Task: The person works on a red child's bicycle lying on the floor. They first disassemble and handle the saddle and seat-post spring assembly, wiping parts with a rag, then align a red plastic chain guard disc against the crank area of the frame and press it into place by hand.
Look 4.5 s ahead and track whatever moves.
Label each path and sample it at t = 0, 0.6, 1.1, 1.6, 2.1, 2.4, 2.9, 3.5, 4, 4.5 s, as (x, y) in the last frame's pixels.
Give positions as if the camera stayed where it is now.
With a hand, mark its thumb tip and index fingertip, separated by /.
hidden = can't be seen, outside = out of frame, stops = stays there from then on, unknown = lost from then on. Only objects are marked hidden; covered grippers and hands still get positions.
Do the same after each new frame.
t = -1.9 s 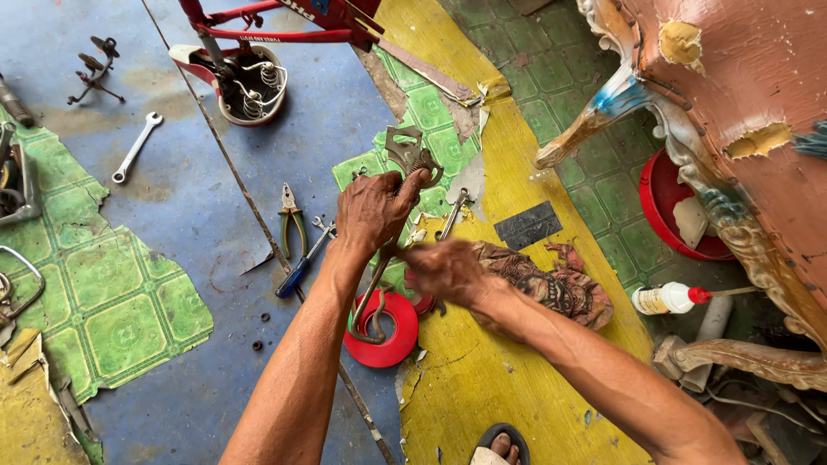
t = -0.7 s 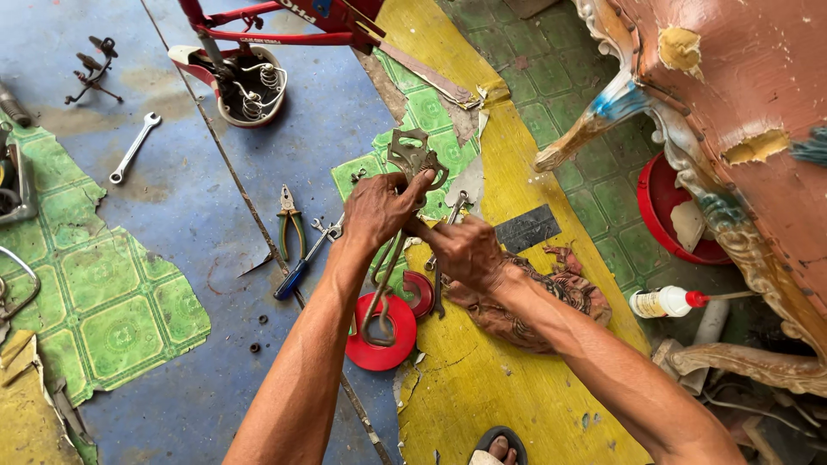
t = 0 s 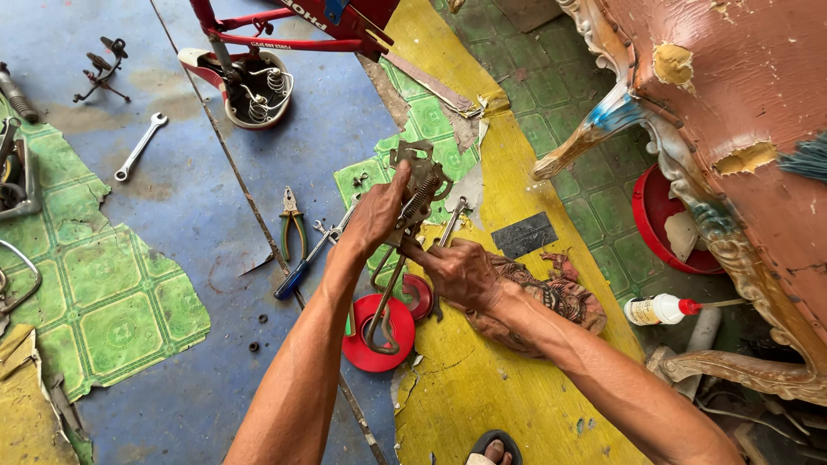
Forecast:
metal bicycle kickstand with spring: (406, 232) (415, 230) (410, 229) (406, 229) (409, 228) (402, 223) (384, 224) (393, 232) (398, 232) (399, 237)
left hand: (405, 166)/(408, 213) (409, 190)/(425, 211) (398, 187)/(413, 211) (403, 186)/(410, 214) (400, 191)/(406, 219) (390, 187)/(408, 210) (369, 185)/(387, 210) (385, 192)/(398, 215) (396, 196)/(395, 226) (402, 204)/(403, 231)
right hand: (429, 256)/(399, 234) (458, 215)/(447, 188) (440, 236)/(422, 210) (433, 265)/(404, 235) (428, 266)/(400, 240) (406, 295)/(386, 270) (393, 301)/(363, 282) (399, 285)/(373, 264) (424, 262)/(390, 242) (436, 256)/(402, 236)

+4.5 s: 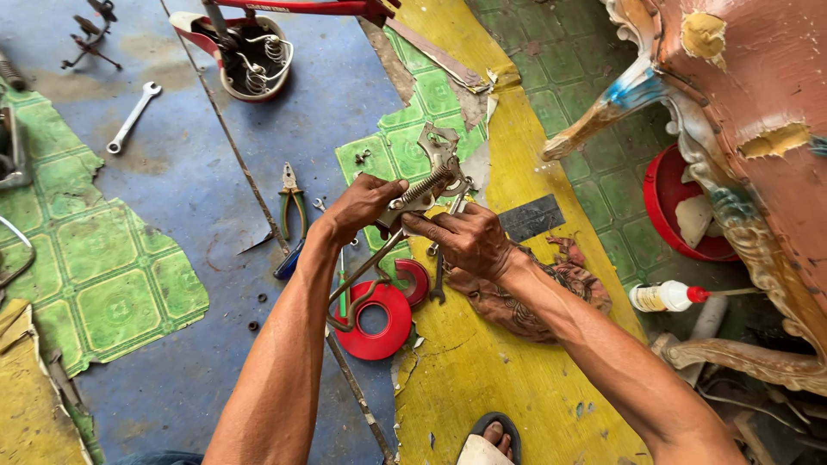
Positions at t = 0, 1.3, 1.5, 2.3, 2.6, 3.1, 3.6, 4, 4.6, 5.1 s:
metal bicycle kickstand with spring: (402, 217) (384, 208) (383, 212) (383, 207) (387, 209) (393, 210) (393, 210) (394, 205) (403, 202) (427, 209)
left hand: (405, 183)/(406, 210) (381, 173)/(387, 200) (375, 173)/(383, 200) (376, 170)/(386, 192) (379, 173)/(387, 195) (388, 169)/(392, 194) (385, 175)/(393, 197) (384, 169)/(397, 190) (393, 163)/(406, 187) (416, 164)/(417, 189)
right hand: (440, 237)/(405, 215) (411, 207)/(406, 179) (402, 236)/(381, 212) (379, 272)/(349, 253) (385, 275)/(351, 259) (395, 268)/(368, 236) (401, 261)/(372, 234) (400, 261)/(371, 241) (407, 268)/(387, 261) (438, 267)/(407, 262)

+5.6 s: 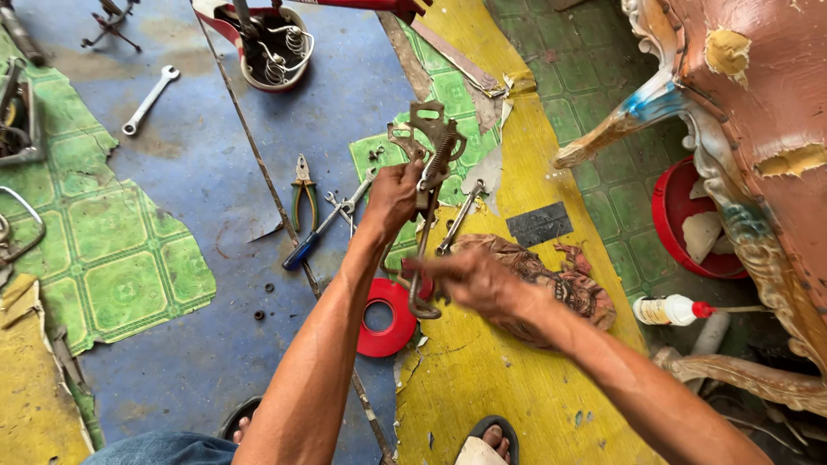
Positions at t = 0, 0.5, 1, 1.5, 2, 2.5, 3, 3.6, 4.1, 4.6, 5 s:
metal bicycle kickstand with spring: (428, 204) (404, 204) (408, 204) (407, 204) (404, 207) (405, 206) (408, 205) (427, 213) (414, 209) (402, 204) (398, 203)
left hand: (419, 158)/(431, 178) (398, 160)/(408, 184) (402, 165)/(412, 189) (397, 164)/(403, 188) (396, 166)/(402, 192) (399, 165)/(405, 192) (405, 162)/(413, 187) (426, 171)/(423, 200) (409, 167)/(414, 193) (395, 163)/(401, 189) (388, 159)/(396, 184)
right hand: (442, 273)/(410, 258) (397, 287)/(370, 272) (406, 273)/(378, 249) (398, 275)/(367, 253) (390, 299)/(354, 275) (394, 286)/(358, 271) (418, 257)/(392, 235) (460, 238)/(428, 212) (417, 266)/(394, 240) (402, 267)/(381, 236) (394, 279)/(364, 251)

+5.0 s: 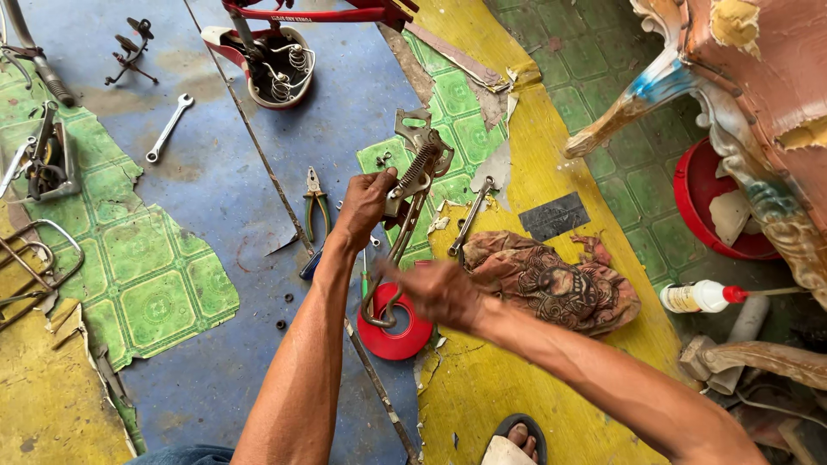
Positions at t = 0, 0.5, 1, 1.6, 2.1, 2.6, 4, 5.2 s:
metal bicycle kickstand with spring: (407, 207) (412, 205) (412, 199) (416, 192) (399, 217) (401, 216) (407, 198) (408, 186)
brown patterned rag: (550, 283) (550, 283) (550, 283) (550, 283) (550, 283) (550, 283) (550, 283) (482, 273)
left hand: (394, 164)/(404, 188) (402, 166)/(412, 192) (391, 156)/(409, 180) (393, 149)/(415, 158) (377, 167)/(383, 188) (381, 164)/(382, 184) (410, 152)/(403, 156) (422, 165)/(422, 156)
right hand: (407, 282)/(374, 257) (412, 295)/(371, 282) (419, 299)/(416, 291) (469, 288)/(445, 279) (464, 271)/(455, 252) (469, 260)/(460, 233) (519, 240)/(512, 249) (430, 199)/(426, 185)

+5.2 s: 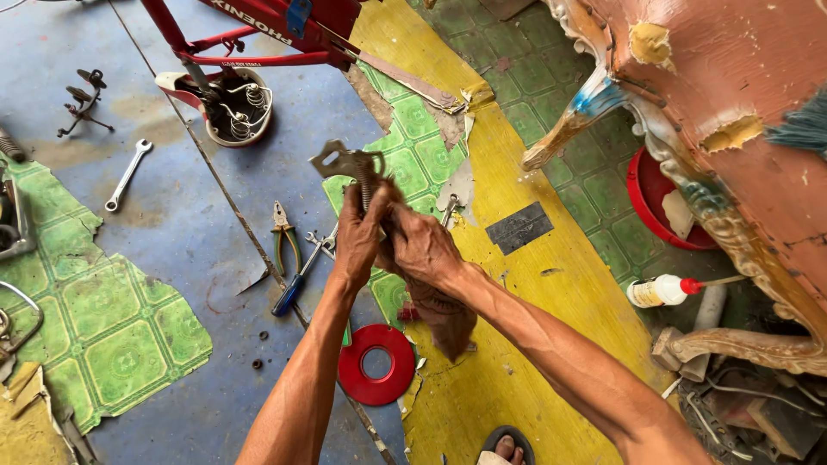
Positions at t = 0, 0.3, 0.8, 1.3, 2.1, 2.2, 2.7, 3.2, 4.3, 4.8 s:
metal bicycle kickstand with spring: (371, 213) (368, 216) (368, 208) (378, 222) (386, 229) (393, 227) (428, 237) (498, 194) (501, 192) (465, 197)
brown patterned rag: (437, 297) (414, 308) (427, 292) (421, 312) (530, 319) (524, 310) stops
left hand: (382, 192)/(382, 183) (359, 191)/(364, 181) (376, 201)/(376, 184) (384, 200)/(376, 197) (390, 205)/(383, 190) (406, 210)/(396, 193) (443, 221)/(432, 200) (421, 177)/(400, 149) (386, 222)/(385, 224) (399, 230)/(387, 227)
right hand: (392, 224)/(388, 211) (417, 282)/(401, 277) (391, 225)/(383, 206) (422, 307)/(415, 300) (462, 272)/(472, 242) (432, 256)/(443, 225) (428, 218)/(433, 204) (550, 172)/(542, 188) (567, 156)/(552, 174) (519, 149)/(510, 170)

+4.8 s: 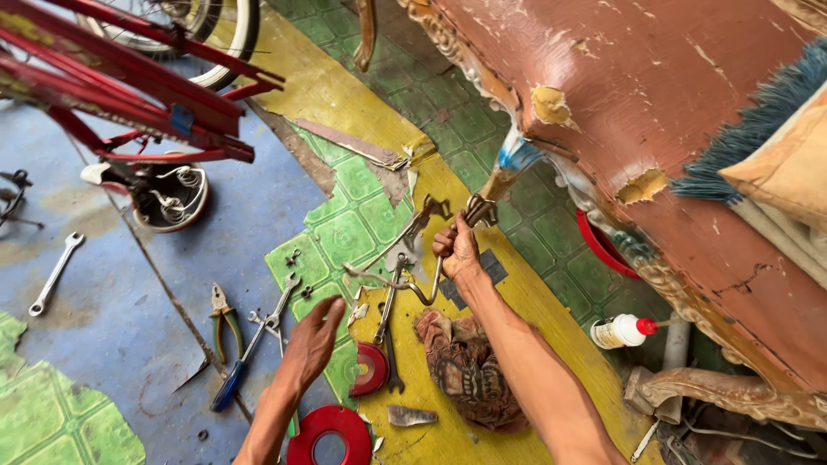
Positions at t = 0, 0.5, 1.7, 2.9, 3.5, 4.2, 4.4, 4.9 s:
metal bicycle kickstand with spring: (420, 248) (412, 253) (394, 313) (420, 259) stops
small red plastic disc: (367, 368) (367, 368) (367, 368) (367, 368) (367, 368) (369, 355) (353, 324) (312, 301)
left hand: (340, 302)/(333, 297) (366, 297)/(332, 276) (349, 330)/(360, 313) (307, 351)/(304, 338) (344, 384)/(344, 366) (380, 374)/(373, 371) (378, 337)/(371, 343) (342, 298)/(340, 297)
right hand: (461, 200)/(455, 222) (418, 217)/(439, 237) (446, 326)/(457, 333) (380, 320)/(381, 316) (377, 313)/(383, 318) (365, 294)/(364, 289) (368, 276)/(365, 274) (358, 271)/(360, 269)

